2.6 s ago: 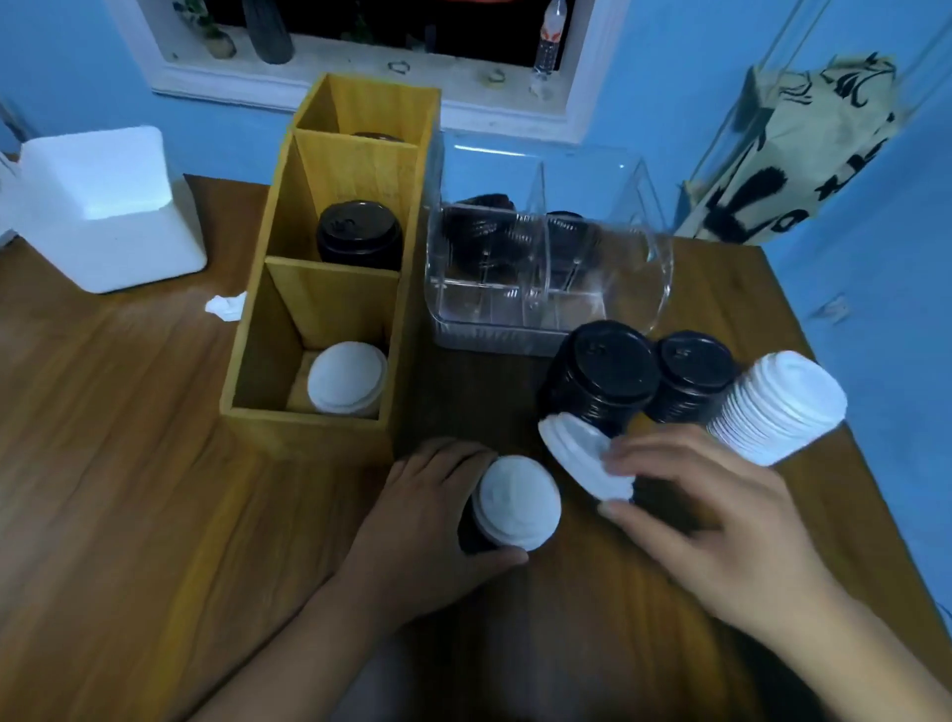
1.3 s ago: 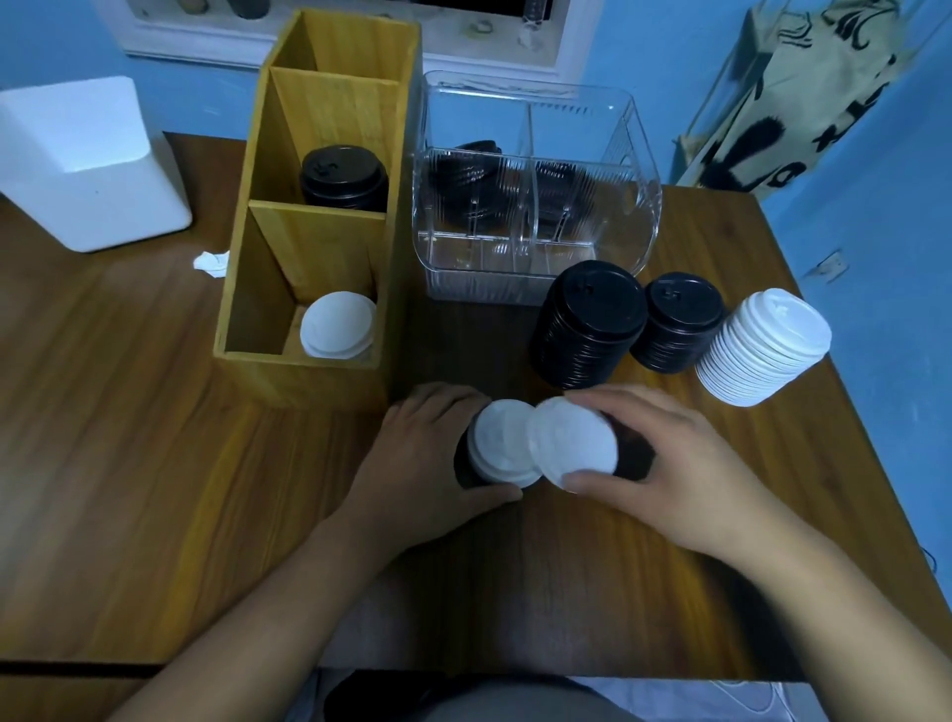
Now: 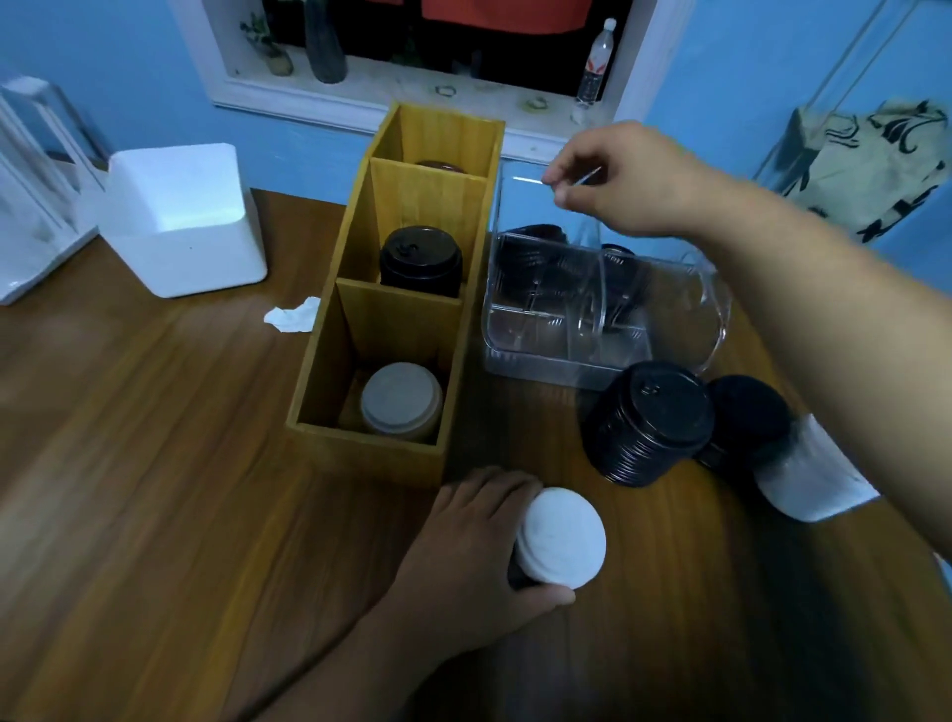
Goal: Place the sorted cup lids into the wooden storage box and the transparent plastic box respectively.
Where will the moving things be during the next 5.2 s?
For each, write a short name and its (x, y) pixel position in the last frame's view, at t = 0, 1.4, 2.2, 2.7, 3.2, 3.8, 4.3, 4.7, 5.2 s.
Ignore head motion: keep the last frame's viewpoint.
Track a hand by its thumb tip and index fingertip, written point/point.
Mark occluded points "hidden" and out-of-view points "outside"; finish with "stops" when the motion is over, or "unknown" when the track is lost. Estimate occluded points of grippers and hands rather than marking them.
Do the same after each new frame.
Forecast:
tall stack of black lids: (649, 423) (649, 423) (649, 423) (649, 423) (633, 430) (632, 435) (644, 416) (644, 429) (645, 429)
bunch of black lids: (531, 256) (693, 374) (793, 624) (820, 628) (695, 403) (663, 405) hidden hidden hidden
black cup lid: hidden hidden (677, 586) (677, 586) (677, 586) (677, 586) (662, 579) (740, 596) (720, 562)
left hand: (581, 595)/(548, 480) (575, 592)/(544, 479) (574, 595)/(538, 485) (596, 593)/(557, 450) (673, 472)/(637, 372) (681, 456)/(646, 376) (679, 454)/(639, 370) (682, 469)/(645, 385) (679, 469)/(640, 387)
right hand: (556, 199)/(548, 194) (677, 420)/(668, 333) (762, 662)/(776, 552) (807, 677)/(803, 562) (661, 414)/(674, 345) (630, 420)/(643, 353) (664, 663)/(643, 584) (747, 554)/(713, 540) (689, 593)/(718, 502)

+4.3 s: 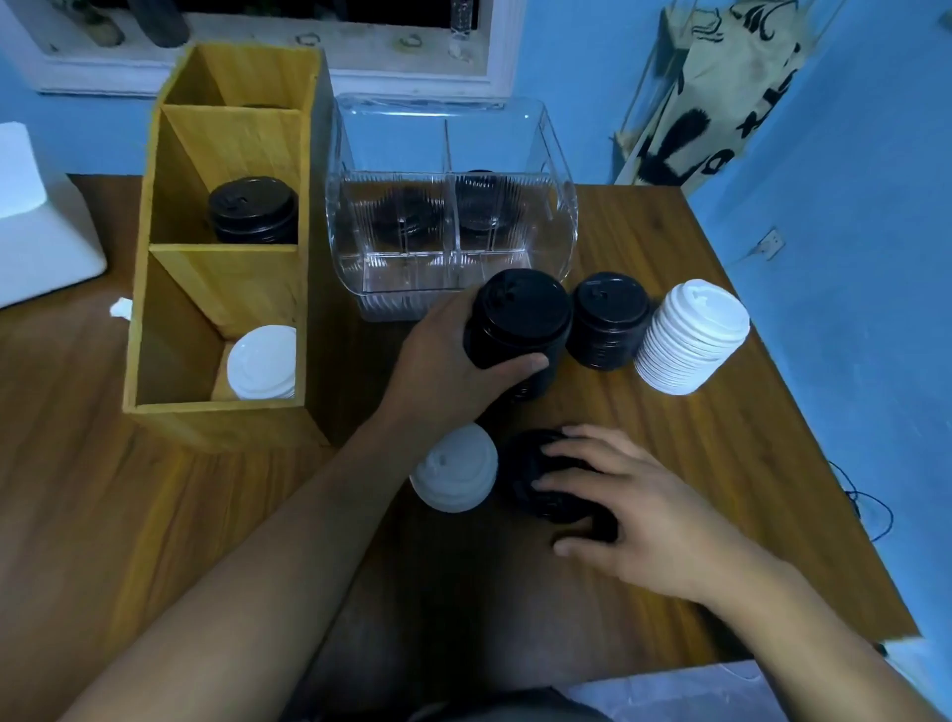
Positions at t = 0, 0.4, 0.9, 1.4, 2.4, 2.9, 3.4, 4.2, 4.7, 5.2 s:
short stack of white lids: (455, 467) (455, 467) (455, 467) (455, 467) (455, 467) (455, 467) (455, 467) (659, 447) (757, 299) (716, 307)
tall stack of black lids: (518, 330) (517, 343) (520, 343) (512, 353) (439, 344) (437, 346) (442, 344) (433, 346) stops
black cup lid: (547, 475) (618, 473) (596, 447) (525, 316) hidden hidden hidden hidden hidden hidden
left hand: (541, 357)/(500, 286) (544, 369)/(505, 298) (544, 371)/(502, 302) (545, 372)/(502, 303) (467, 375)/(440, 320) (464, 382)/(425, 312) (465, 385)/(410, 293) (580, 478)/(578, 425) (684, 409)/(657, 345) (703, 395)/(663, 337)
right hand: (555, 547)/(534, 484) (617, 434)/(594, 430) (570, 480)/(591, 395) (523, 353)/(491, 273) (452, 402)/(457, 313) (417, 358)/(393, 297) (453, 378)/(454, 309) (642, 489)/(655, 424) (725, 316)/(768, 266) (696, 339)/(709, 283)

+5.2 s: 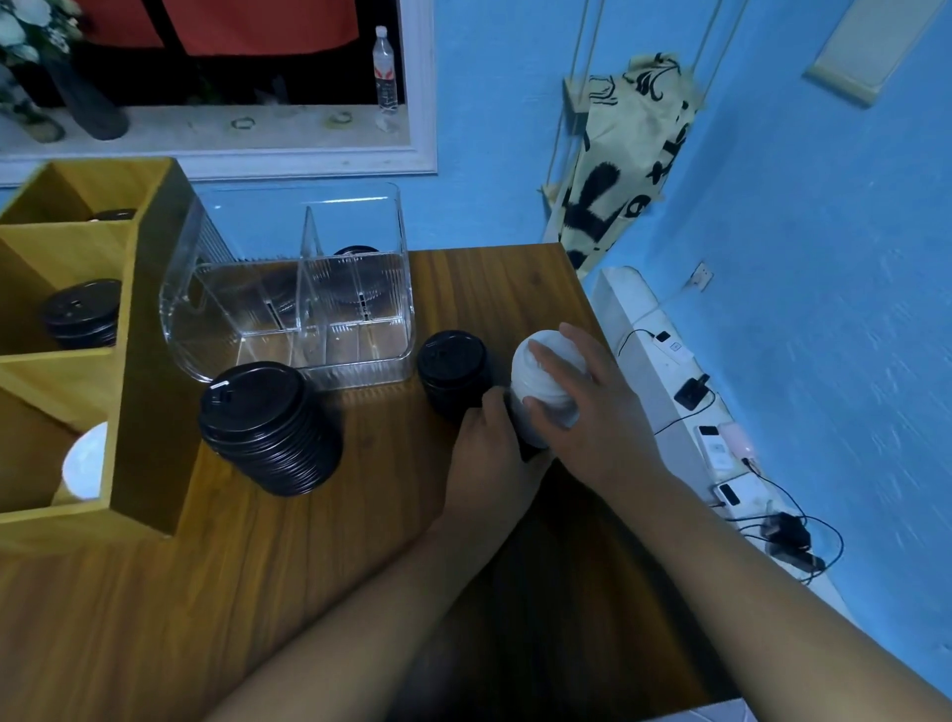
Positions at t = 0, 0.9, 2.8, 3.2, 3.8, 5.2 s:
tall stack of black lids: (271, 427) (271, 427) (278, 428) (275, 431) (285, 483) (289, 480)
short stack of small black lids: (455, 374) (456, 377) (427, 369) stops
tall stack of white lids: (540, 396) (528, 360) hidden (414, 373) stops
black cup lid: (359, 274) (359, 274) hidden (346, 210) (429, 482) (397, 650)
left hand: (554, 450)/(512, 397) (465, 414)/(428, 376) (301, 480)/(221, 406) (301, 482)/(223, 406) (303, 553)/(252, 448) (306, 553)/(260, 450)
right hand: (530, 399)/(537, 345) (518, 372)/(525, 315) unknown

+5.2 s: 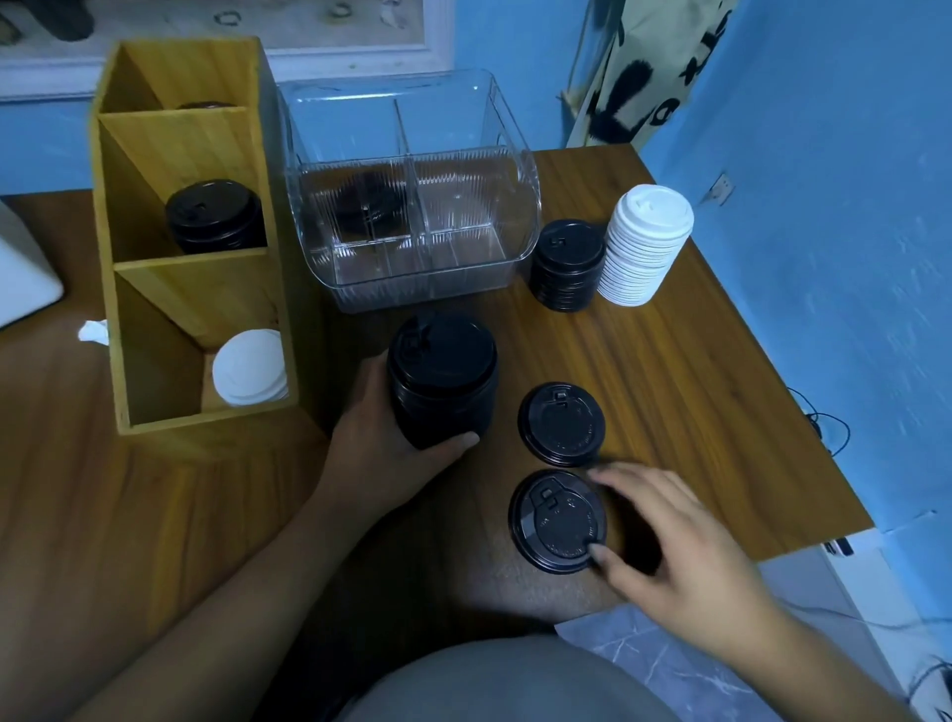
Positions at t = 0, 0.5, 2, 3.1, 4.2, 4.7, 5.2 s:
tall stack of black lids: (442, 378) (444, 378) (449, 380) (443, 386) (427, 360) (417, 353) (419, 353)
black cup lid: (561, 423) (561, 423) (556, 412) (442, 350) hidden hidden hidden
small bunch of black lids: (369, 205) (369, 205) (369, 205) (369, 205) (369, 205) (365, 186) (362, 166)
left hand: (473, 441)/(409, 351) (476, 440)/(409, 351) (477, 444)/(415, 346) (475, 439)/(419, 347) (455, 413)/(367, 326) (442, 409)/(361, 322) (445, 407)/(363, 322)
right hand: (590, 551)/(591, 472) (522, 558)/(531, 469) (548, 419)/(575, 358) (437, 393)/(406, 324) (335, 134)/(324, 127) unknown

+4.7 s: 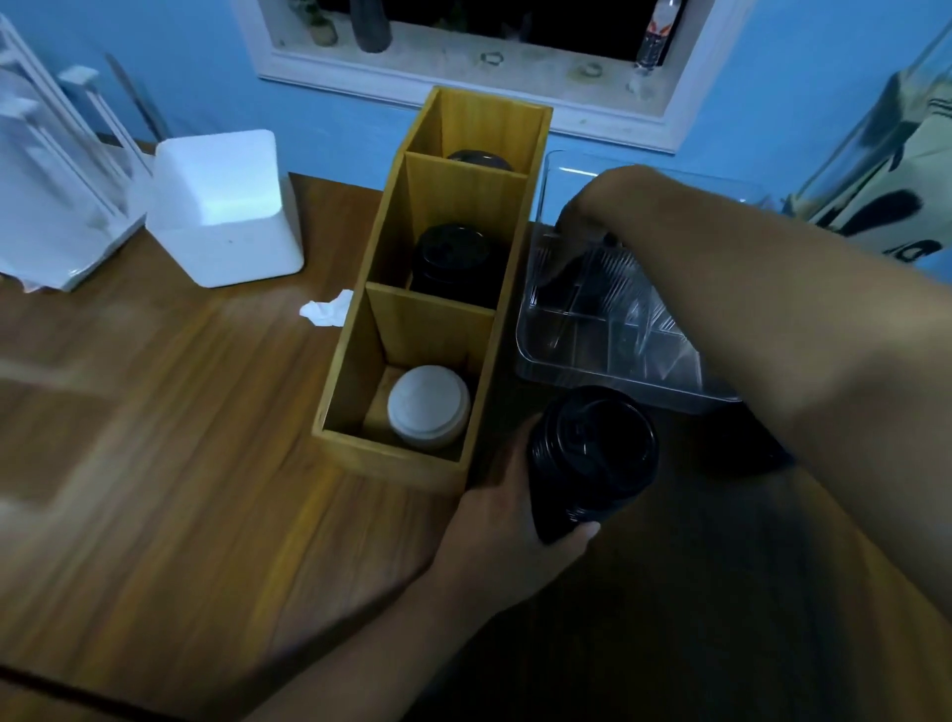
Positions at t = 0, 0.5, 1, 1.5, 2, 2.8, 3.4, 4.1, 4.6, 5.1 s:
small bunch of black lids: (589, 263) (594, 245) (644, 172) (701, 546) (648, 703) (672, 670) outside (691, 484) (609, 441) (623, 454)
black cup lid: hidden hidden hidden hidden outside outside outside outside outside (812, 691)
left hand: (591, 528)/(547, 408) (595, 529)/(548, 407) (597, 529)/(547, 412) (599, 541)/(545, 417) (599, 539)/(545, 418) (603, 539)/(550, 419) (603, 539)/(549, 419) (606, 547)/(556, 421) (612, 545)/(566, 428) (609, 546)/(565, 425)

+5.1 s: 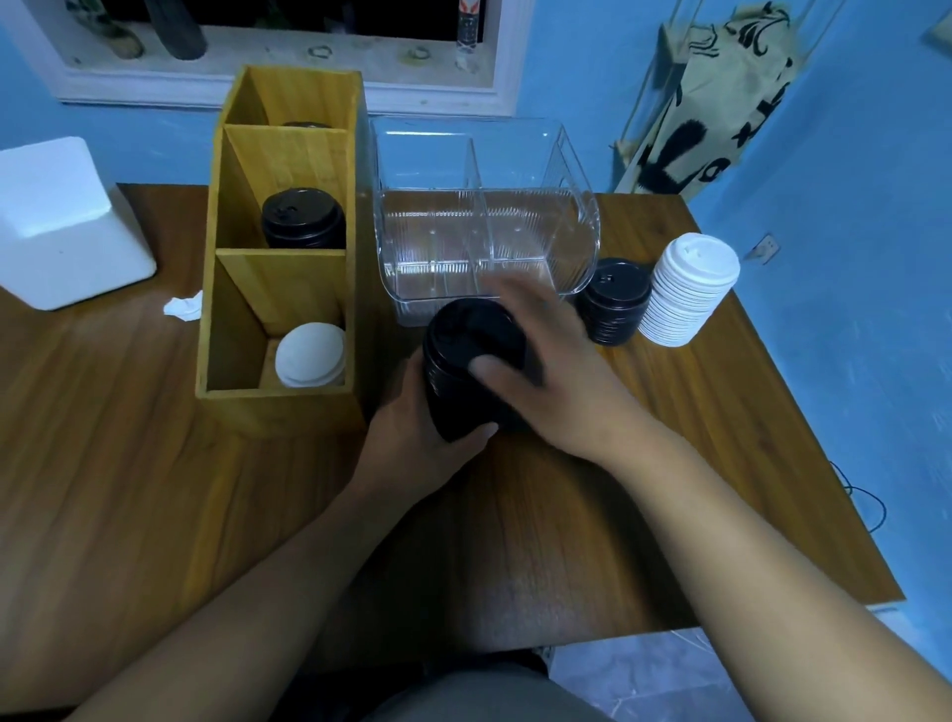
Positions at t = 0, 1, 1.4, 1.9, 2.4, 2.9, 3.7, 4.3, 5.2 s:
short stack of small black lids: (614, 299) (614, 299) (614, 299) (614, 299) (614, 299) (614, 299) (614, 299) (612, 326) (558, 382)
tall stack of white lids: (687, 289) (687, 289) (687, 289) (687, 289) (687, 289) (687, 289) (697, 284) (692, 315) (647, 388)
black cup lid: (603, 427) (590, 437) (588, 448) (567, 357) (463, 334) (477, 339) hidden hidden hidden
right hand: (479, 359)/(489, 280) (578, 432)/(630, 400) (579, 487)/(587, 385) (558, 394)/(564, 306) (455, 364)/(442, 308) (441, 358)/(446, 306) (687, 224)/(651, 233) (638, 278)/(608, 281) (644, 430)/(669, 350)

